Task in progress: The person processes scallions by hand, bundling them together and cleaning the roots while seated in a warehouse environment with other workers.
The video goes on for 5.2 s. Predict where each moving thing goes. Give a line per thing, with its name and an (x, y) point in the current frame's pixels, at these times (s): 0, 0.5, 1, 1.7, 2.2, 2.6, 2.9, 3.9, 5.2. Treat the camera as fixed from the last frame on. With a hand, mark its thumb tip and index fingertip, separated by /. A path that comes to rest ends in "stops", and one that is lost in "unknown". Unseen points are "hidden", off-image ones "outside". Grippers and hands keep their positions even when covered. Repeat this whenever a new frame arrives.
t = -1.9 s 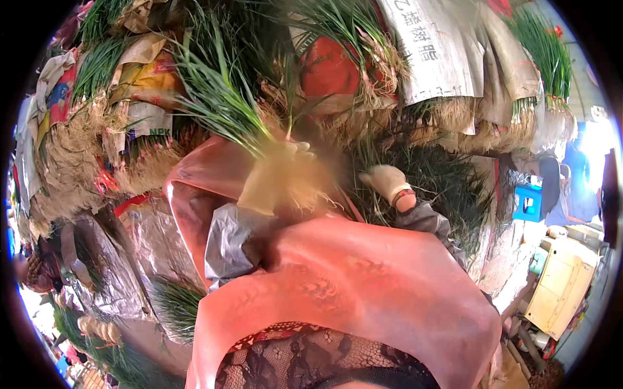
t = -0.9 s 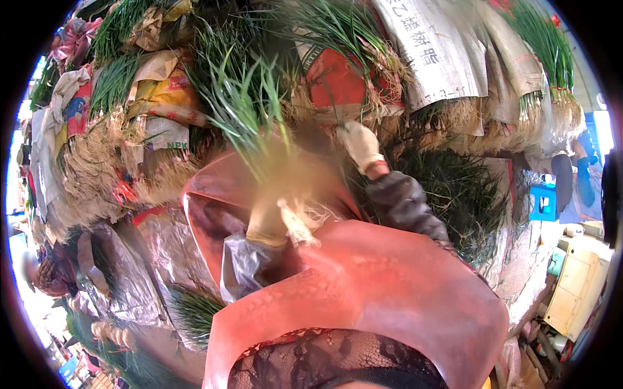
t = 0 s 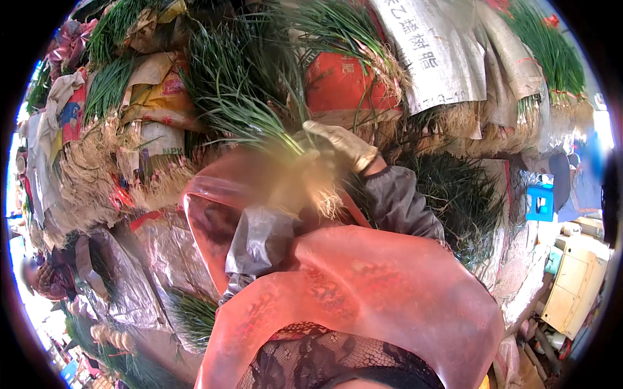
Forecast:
bunch of cleaned scallions: (287, 144) (276, 151) (265, 146) (275, 132) (284, 145) (281, 146) (280, 155) (288, 140) (263, 151)
loose bunch of dirty-rooted scallions: (362, 41) (362, 41) (362, 41) (362, 41) (362, 41) (362, 41) (362, 41) (362, 41) (342, 70)
left hand: (311, 153)/(326, 155) (303, 159)/(311, 159) (273, 148)/(290, 132) (310, 142)/(326, 139) (315, 154)/(324, 157) (314, 164)/(319, 167) (297, 158)/(304, 163) (306, 151)/(317, 152) (290, 154)/(309, 146)
right hand: (315, 124)/(308, 132) (310, 121)/(313, 127) (368, 118)/(379, 110) (350, 108)/(356, 109) (324, 152)/(321, 150) (318, 135)/(324, 133) (336, 123)/(337, 121) (307, 136)/(313, 132) (367, 69)/(369, 71)

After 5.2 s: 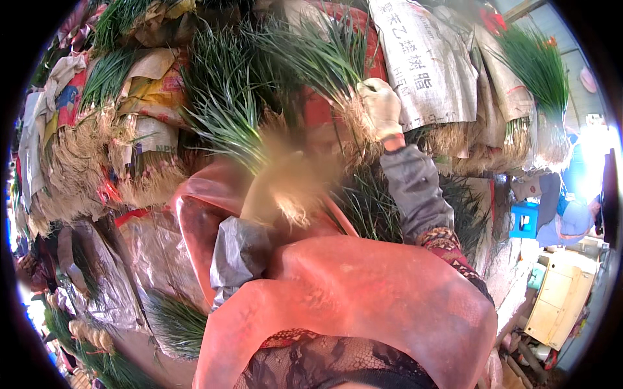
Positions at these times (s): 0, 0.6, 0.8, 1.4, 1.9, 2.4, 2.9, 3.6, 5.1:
bunch of cleaned scallions: (258, 159) (289, 166) (304, 161) (291, 170) (279, 175) (280, 174) (277, 172) (272, 175) (272, 169)
loose bunch of dirty-rooted scallions: (339, 86) (345, 119) (341, 111) (342, 95) stops
left hand: (284, 163)/(302, 157) (316, 179)/(330, 175) (321, 170)/(334, 170) (308, 179)/(323, 176) (299, 183)/(310, 181) (299, 186)/(307, 185) (302, 187)/(308, 192) (296, 183)/(306, 178) (290, 181)/(299, 180)
right hand: (362, 86)/(363, 88) (379, 118)/(366, 117) (353, 136)/(339, 135) (347, 131)/(336, 120) (318, 162)/(313, 125) (317, 153)/(323, 154) (309, 178)/(299, 165) (372, 113)/(379, 118) (302, 165)/(292, 163)

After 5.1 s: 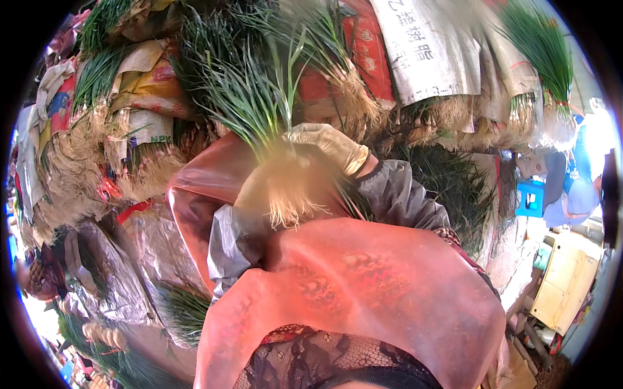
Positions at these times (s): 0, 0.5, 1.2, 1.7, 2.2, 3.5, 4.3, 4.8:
bunch of cleaned scallions: (271, 148) (260, 156) (282, 132) (275, 138) (256, 147) (270, 139) (257, 147) (237, 154)
left hand: (290, 158)/(299, 158) (281, 162)/(287, 153) (309, 134)/(320, 133) (295, 137)/(309, 138) (268, 144)/(279, 145) (285, 141)/(308, 135) (269, 145)/(278, 142) (246, 151)/(261, 141)
right hand: (302, 141)/(291, 140) (335, 150)/(339, 151) (313, 111)/(316, 113) (338, 92)/(332, 98) (332, 141)/(336, 139) (305, 138)/(287, 126) (280, 112)/(289, 114) (348, 159)/(355, 159)

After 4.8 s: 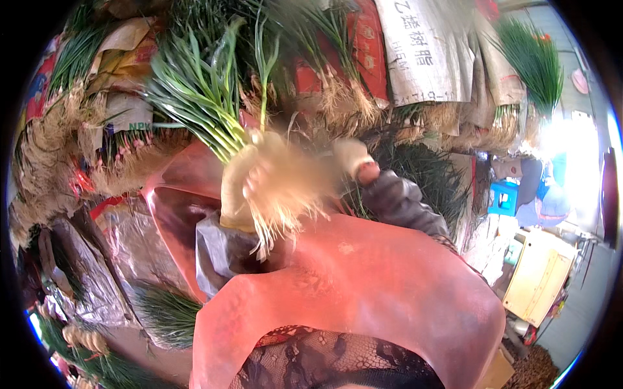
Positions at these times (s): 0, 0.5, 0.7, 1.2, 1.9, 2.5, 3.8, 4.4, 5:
bunch of cleaned scallions: (236, 148) (259, 126) (266, 126) (250, 126) (247, 115) (248, 123) (245, 118) (243, 127) (239, 136)
left hand: (247, 145)/(262, 134) (283, 129)/(305, 122) (287, 133)/(306, 130) (272, 132)/(283, 135) (267, 126)/(280, 119) (264, 132)/(276, 126) (271, 138)/(288, 135) (263, 141)/(272, 139) (252, 146)/(262, 143)
right hand: (333, 151)/(340, 152) (299, 104)/(303, 102) (280, 99)/(276, 105) (271, 97)/(280, 98) (291, 90)/(292, 92) (287, 98)/(283, 102) (282, 109)/(282, 108) (290, 120)/(293, 117) (288, 99)/(288, 98)

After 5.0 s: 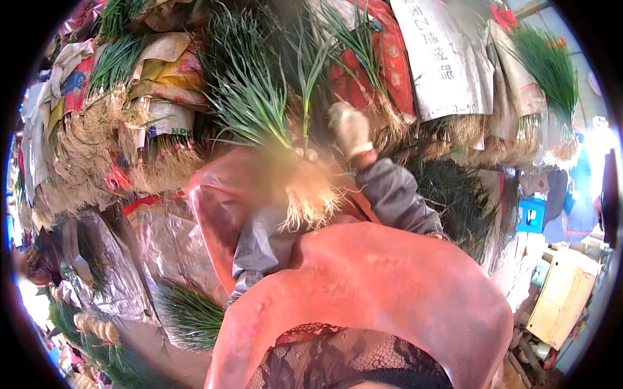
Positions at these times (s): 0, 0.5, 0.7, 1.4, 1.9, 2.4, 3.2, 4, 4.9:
bunch of cleaned scallions: (280, 146) (262, 147) (281, 143) (278, 142) (301, 148) (275, 168) (234, 117) (272, 134) (315, 139)
left hand: (292, 156)/(300, 154) (291, 156)/(301, 151) (291, 155)/(301, 150) (298, 155)/(312, 146) (308, 153)/(318, 149) (272, 174)/(285, 167) (275, 145)/(288, 138) (293, 143)/(305, 141) (333, 148)/(348, 153)
right hand: (325, 116)/(324, 115) (356, 169)/(352, 162) (347, 129)/(355, 121) (327, 94)/(333, 91) (314, 133)/(313, 130) (343, 164)/(349, 165) (428, 220)/(431, 220) (381, 197)/(384, 195) (340, 116)/(341, 123)

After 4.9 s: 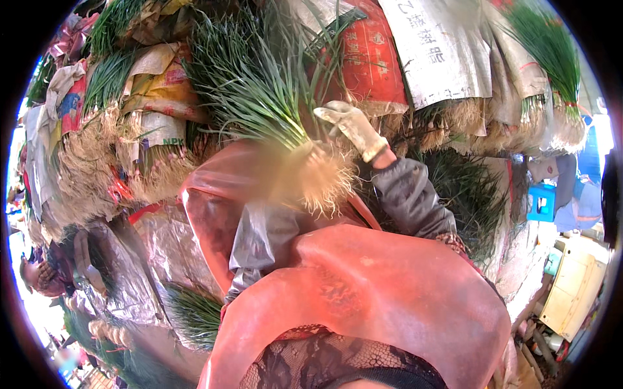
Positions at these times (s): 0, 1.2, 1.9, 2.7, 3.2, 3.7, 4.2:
bunch of cleaned scallions: (294, 139) (289, 150) (272, 149) (273, 159) (280, 159) (262, 150) (280, 148)
single thin scallion: (340, 68) (340, 68) (345, 70) (299, 125) (312, 123) hidden hidden
single thin scallion: hidden (326, 74) (326, 74) (326, 74) (326, 74) (324, 68) (293, 121)
left hand: (313, 146)/(330, 150) (296, 158)/(305, 156) (289, 155)/(308, 145) (284, 157)/(299, 151) (288, 168)/(308, 163) (286, 156)/(301, 145) (290, 156)/(304, 146)
right hand: (322, 112)/(324, 119) (310, 151)/(312, 155) (344, 90)/(342, 90) (330, 135)/(336, 105) (324, 133)/(325, 117) (328, 88)/(339, 88) (309, 136)/(302, 115)

